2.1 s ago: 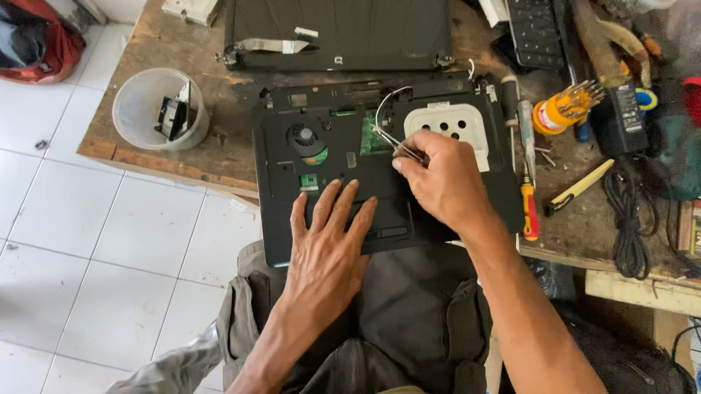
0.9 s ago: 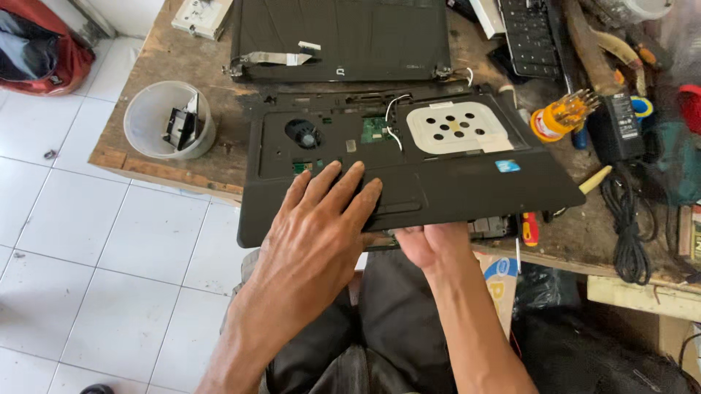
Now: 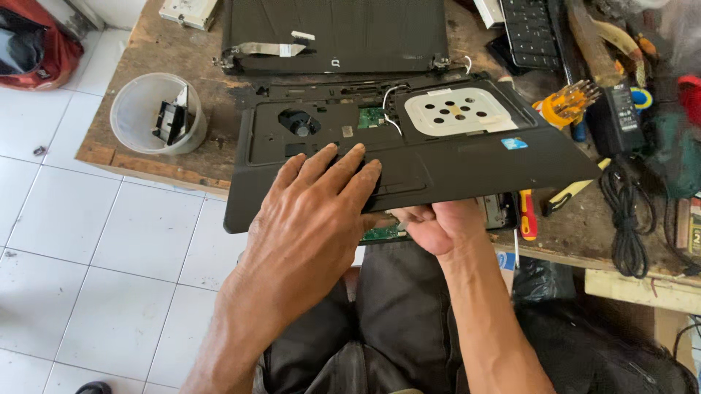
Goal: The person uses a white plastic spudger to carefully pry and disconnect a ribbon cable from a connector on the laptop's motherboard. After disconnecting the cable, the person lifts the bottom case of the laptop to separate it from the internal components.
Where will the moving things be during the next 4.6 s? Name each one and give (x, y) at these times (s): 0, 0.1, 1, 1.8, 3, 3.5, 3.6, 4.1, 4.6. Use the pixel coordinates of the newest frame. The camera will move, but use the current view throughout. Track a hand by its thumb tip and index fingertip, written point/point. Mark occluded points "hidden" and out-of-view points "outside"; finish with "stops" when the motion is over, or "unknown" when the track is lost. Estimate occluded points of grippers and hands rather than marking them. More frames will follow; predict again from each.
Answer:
black laptop palmrest cover: (396, 153) (396, 152) (390, 158) (385, 150) (386, 155) (384, 167) (381, 165) stops
laptop base with green motherboard: (383, 228) (383, 228) (383, 228) (391, 226) (385, 228) (370, 128) (366, 129) (380, 234) (380, 234)
thin silver tweezers / pry tool: hidden hidden (461, 132) (460, 135) (509, 226) (501, 241) (503, 236) (506, 228) (503, 227)
left hand: (385, 224)/(374, 170) (382, 222)/(375, 168) (419, 293)/(424, 280) (383, 198)/(395, 195) (366, 206)/(367, 202) (362, 207)/(374, 203) (364, 206)/(376, 201) (344, 207)/(353, 201) (363, 210)/(375, 198)
right hand: (417, 165)/(438, 194) (420, 166)/(442, 189) (471, 147)/(459, 128) (444, 154)/(439, 134) (482, 190)/(503, 225) (481, 213)/(470, 201) (486, 207)/(472, 193) (480, 196)/(473, 178) (478, 195)/(471, 179)

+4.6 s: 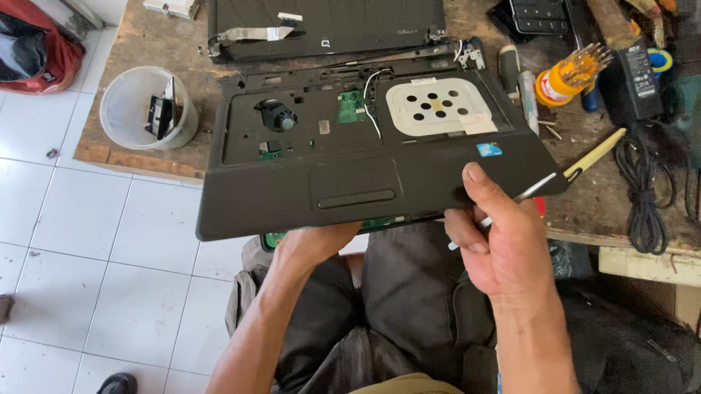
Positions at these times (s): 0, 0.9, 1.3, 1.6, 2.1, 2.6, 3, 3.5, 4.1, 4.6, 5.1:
black laptop palmrest cover: (371, 147) (365, 140) (367, 144) (368, 143) (365, 139) (359, 139) (358, 139) (361, 135) (361, 144) (359, 144) (352, 126)
laptop base with green motherboard: (375, 223) (372, 215) (382, 218) (373, 220) (367, 216) (363, 215) (360, 214) (362, 210) (351, 227) (335, 107) (329, 78)
thin silver tweezers / pry tool: (501, 211) (508, 195) (507, 203) (510, 201) (509, 197) (506, 198) (503, 196) (507, 191) (493, 211) (484, 233) (538, 196)
left hand: (357, 199)/(368, 187) (358, 184)/(361, 193) (362, 204)/(365, 210) (325, 209)/(330, 192) (310, 193)/(311, 202) (300, 185)/(296, 198) (301, 183)/(293, 200) (277, 202)/(287, 198) (253, 236)/(256, 241) (206, 232)/(231, 208) (222, 213)/(209, 180)
right hand: (472, 178)/(465, 162) (474, 154)/(498, 189) (468, 165)/(486, 174) (471, 163)/(491, 173) (475, 153)/(486, 171) (475, 152)/(486, 184) (473, 153)/(485, 186) (476, 146)/(484, 176) (465, 171)/(478, 183) (456, 214)/(476, 248) (505, 184)/(519, 183)

